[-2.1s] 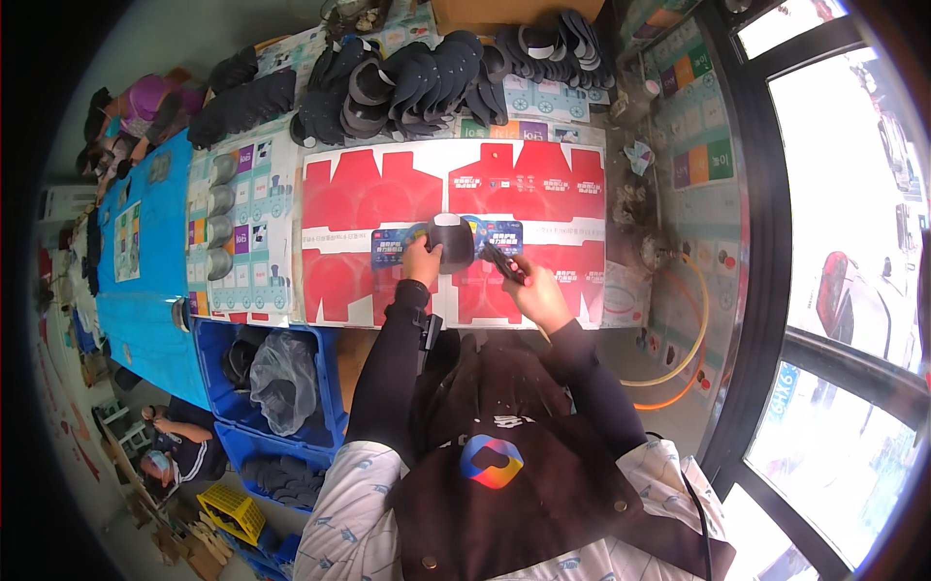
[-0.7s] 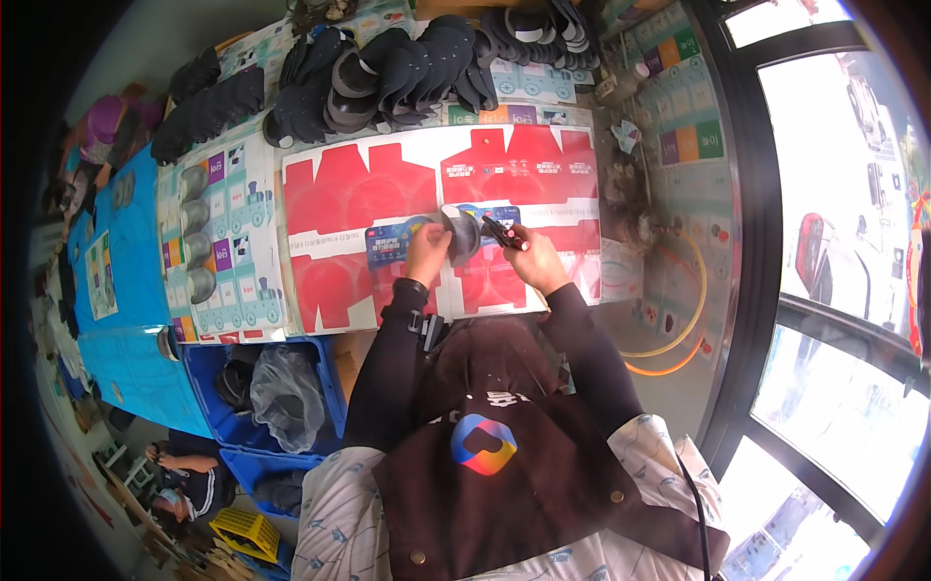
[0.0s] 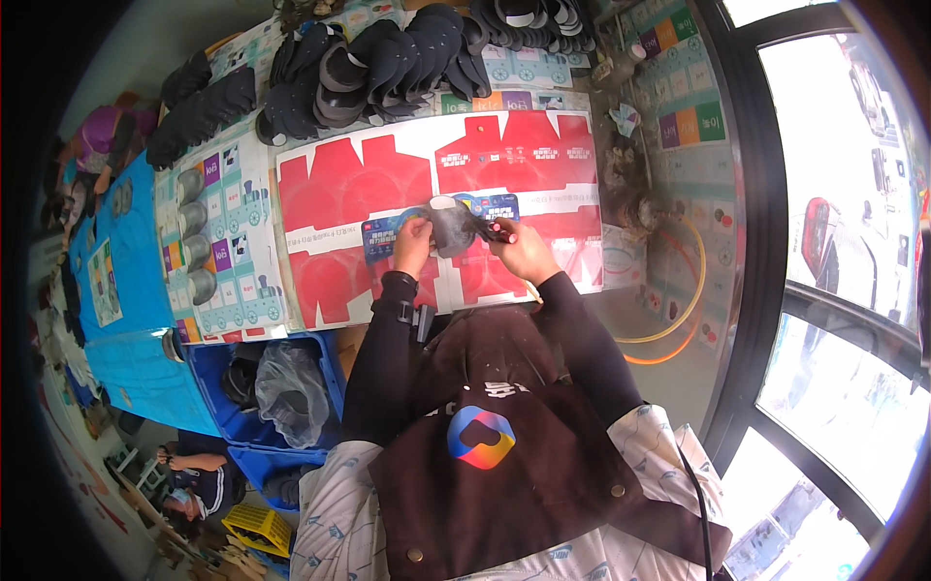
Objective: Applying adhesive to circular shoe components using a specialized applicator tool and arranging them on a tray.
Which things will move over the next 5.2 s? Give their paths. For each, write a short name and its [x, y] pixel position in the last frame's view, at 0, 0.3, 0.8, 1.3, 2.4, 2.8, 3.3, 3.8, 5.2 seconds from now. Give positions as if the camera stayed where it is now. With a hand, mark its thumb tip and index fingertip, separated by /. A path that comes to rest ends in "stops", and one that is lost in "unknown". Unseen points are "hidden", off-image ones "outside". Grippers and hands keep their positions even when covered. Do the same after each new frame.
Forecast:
black adhesive spray gun: [492, 231] [494, 236] [492, 249] [493, 253] [476, 216] [474, 221] [478, 223] [486, 208] [452, 237]
dark curved shoe component with white patch: [451, 227] [452, 226] [454, 226] [456, 225] [443, 225] [440, 226] [440, 226] [436, 224] [210, 314]
left hand: [430, 221]/[429, 220] [430, 223]/[430, 220] [437, 223]/[433, 219] [445, 223]/[437, 219] [402, 226]/[402, 227] [382, 234]/[386, 232] [393, 234]/[395, 236] [411, 232]/[407, 237] [230, 328]/[224, 325]
right hand: [492, 242]/[494, 238] [495, 241]/[494, 236] [499, 253]/[498, 249] [501, 261]/[501, 252] [475, 230]/[474, 221] [475, 232]/[471, 228] [476, 235]/[471, 229] [491, 227]/[487, 206] [456, 260]/[449, 249]

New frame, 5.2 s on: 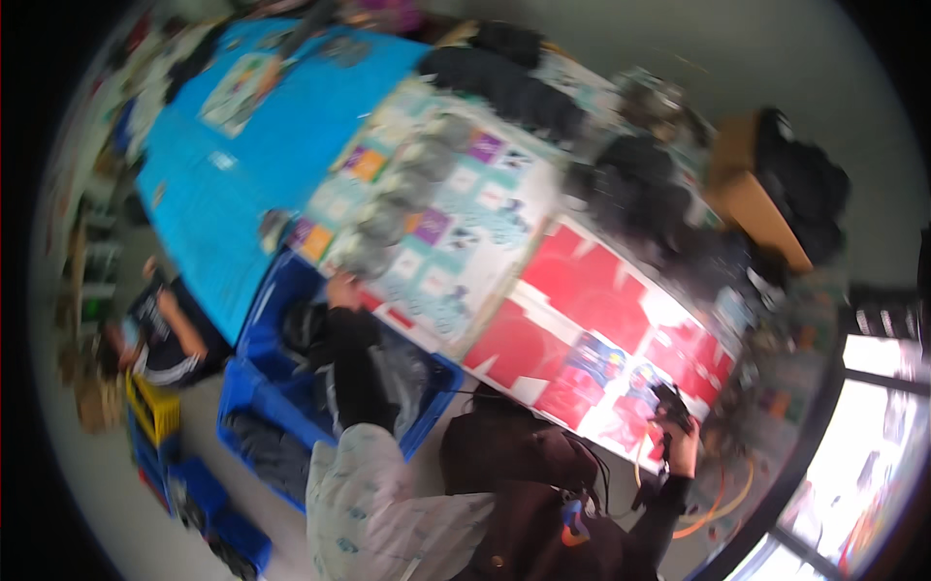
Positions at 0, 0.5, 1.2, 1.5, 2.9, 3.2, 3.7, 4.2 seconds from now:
black adhesive spray gun: [671, 405] [673, 437] [706, 390] [697, 380] [651, 387] [636, 368] [637, 367] [645, 371]
dark curved shoe component with white patch: hidden hidden [707, 413] [711, 431] [611, 352] [611, 352] [609, 352] [618, 356]
left hand: [348, 282]/[344, 273] [651, 227]/[636, 206] [676, 399]/[678, 391] [674, 417]/[667, 405] [577, 336]/[567, 331] [579, 334]/[571, 332] [578, 336]/[571, 329] [590, 340]/[580, 334]
right hand: [665, 421]/[660, 409] [663, 451]/[671, 431] [696, 398]/[695, 392] [691, 387]/[690, 379] [649, 404]/[650, 393] [635, 377]/[634, 371] [639, 378]/[638, 372] [644, 382]/[644, 377]

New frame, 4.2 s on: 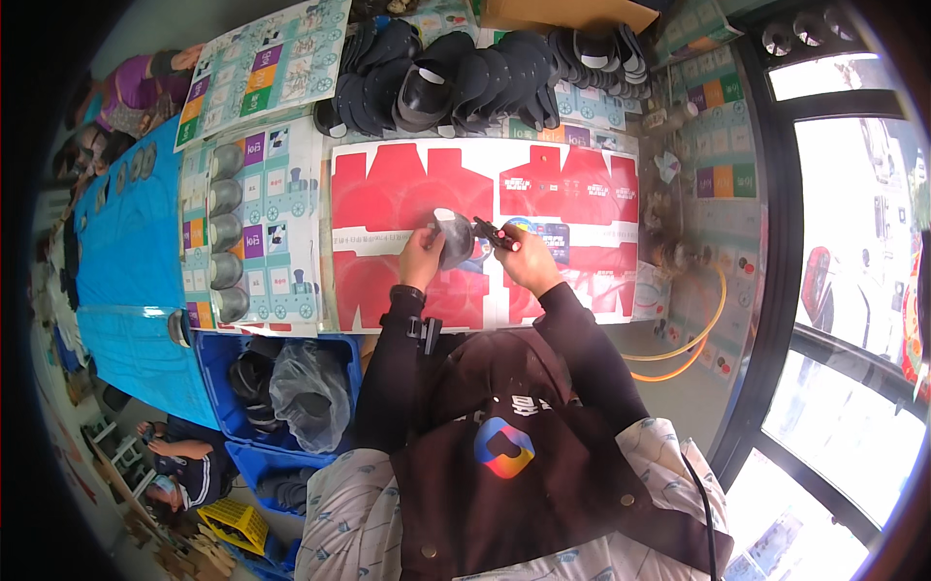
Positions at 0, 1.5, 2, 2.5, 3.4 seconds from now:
black adhesive spray gun: [493, 235] [489, 264] [480, 242] [473, 236] [497, 241]
left hand: [440, 235]/[432, 234] [439, 233]/[430, 232] [421, 234]/[413, 234] [381, 246]/[381, 246] [426, 246]/[423, 249]
right hand: [497, 248]/[500, 242] [496, 272]/[497, 264] [477, 254]/[476, 247] [478, 249]/[471, 239] [506, 254]/[497, 250]

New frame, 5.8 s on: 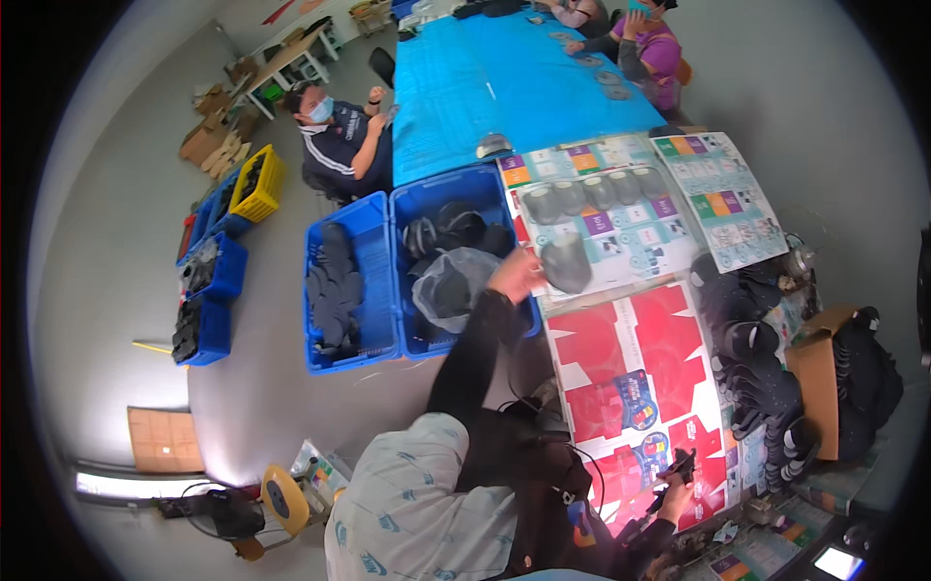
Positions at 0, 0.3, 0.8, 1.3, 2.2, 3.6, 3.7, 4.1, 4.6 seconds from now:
black adhesive spray gun: [679, 471] [679, 499] [673, 494] [672, 492] [663, 500] [639, 526] [639, 528] hidden hidden
dark curved shoe component with white patch: [564, 263] [537, 212] [526, 223] [532, 241] [524, 296] [548, 296] [540, 296] [478, 292] [412, 283]
left hand: [547, 252]/[555, 240] [517, 208]/[498, 193] [505, 219]/[487, 207] [512, 235]/[500, 215] [498, 289]/[502, 269] [514, 290]/[521, 275] [501, 293]/[508, 278] [458, 295]/[468, 276] [407, 292]/[418, 272]
right hand: [674, 476]/[673, 470] [673, 506]/[671, 501] [666, 503]/[662, 498] [667, 500]/[664, 496] [657, 503]/[655, 501] [634, 533]/[652, 540] [631, 529]/[647, 540] [645, 408]/[650, 393] [551, 320]/[557, 303]

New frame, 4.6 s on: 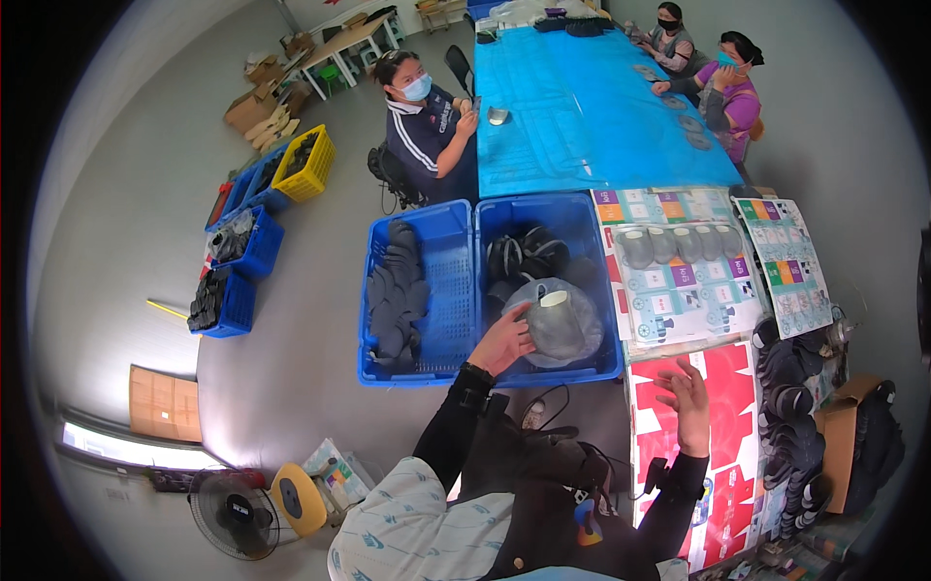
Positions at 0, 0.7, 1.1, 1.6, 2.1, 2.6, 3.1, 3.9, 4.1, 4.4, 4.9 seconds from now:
left hand: [526, 325]/[532, 304] [511, 332]/[515, 312] [513, 331]/[518, 311] [517, 334]/[523, 311] [527, 331]/[534, 311] [524, 331]/[531, 311] [525, 332]/[534, 310] [524, 332]/[532, 311] [521, 333]/[530, 311] [522, 334]/[529, 314] [512, 339]/[519, 319]
right hand: [677, 378]/[676, 361] [672, 344]/[672, 329] [672, 350]/[670, 333] [669, 357]/[667, 339] [669, 361]/[666, 345] [669, 365]/[665, 349] [671, 367]/[668, 352] [666, 367]/[663, 352] [662, 365]/[660, 350] [618, 377]/[625, 368] [615, 357]/[670, 308]

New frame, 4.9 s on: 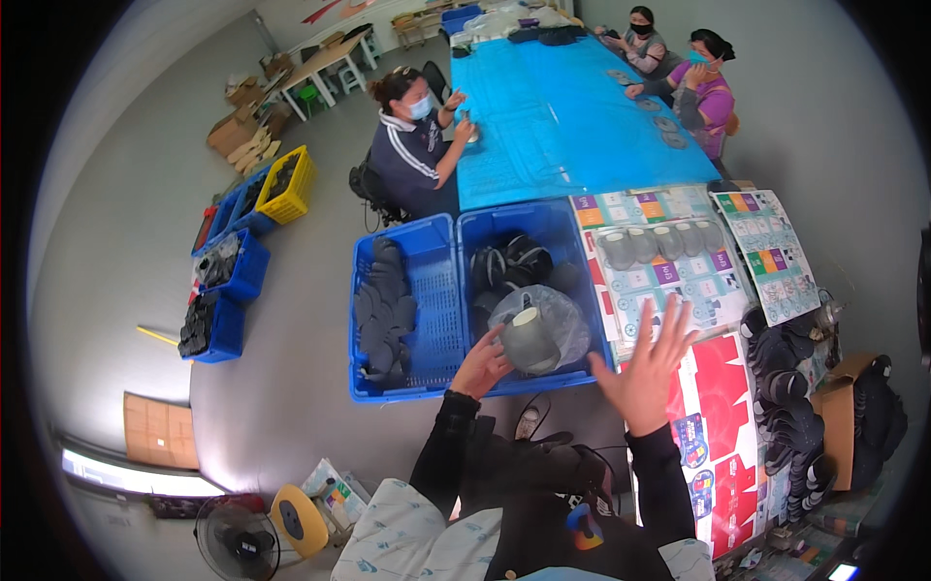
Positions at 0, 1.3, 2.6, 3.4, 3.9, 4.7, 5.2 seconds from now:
dark curved shoe component with white patch: [529, 340] [684, 324] [726, 276] stops
dark curved shoe component with white patch: hidden [809, 339] [785, 314] [817, 470] [734, 448] [662, 375] [675, 383]
left hand: [499, 346]/[504, 327] [659, 318]/[664, 312] [752, 333]/[749, 327] [749, 428]/[749, 417] [706, 440]/[706, 425] [655, 379]/[659, 361] [658, 381]/[657, 363]
right hand: [600, 354]/[649, 300] [747, 447]/[743, 440] [725, 444]/[727, 444] [750, 466]/[753, 455] [704, 450]/[720, 443] [668, 388]/[679, 385] [675, 384]/[688, 378]

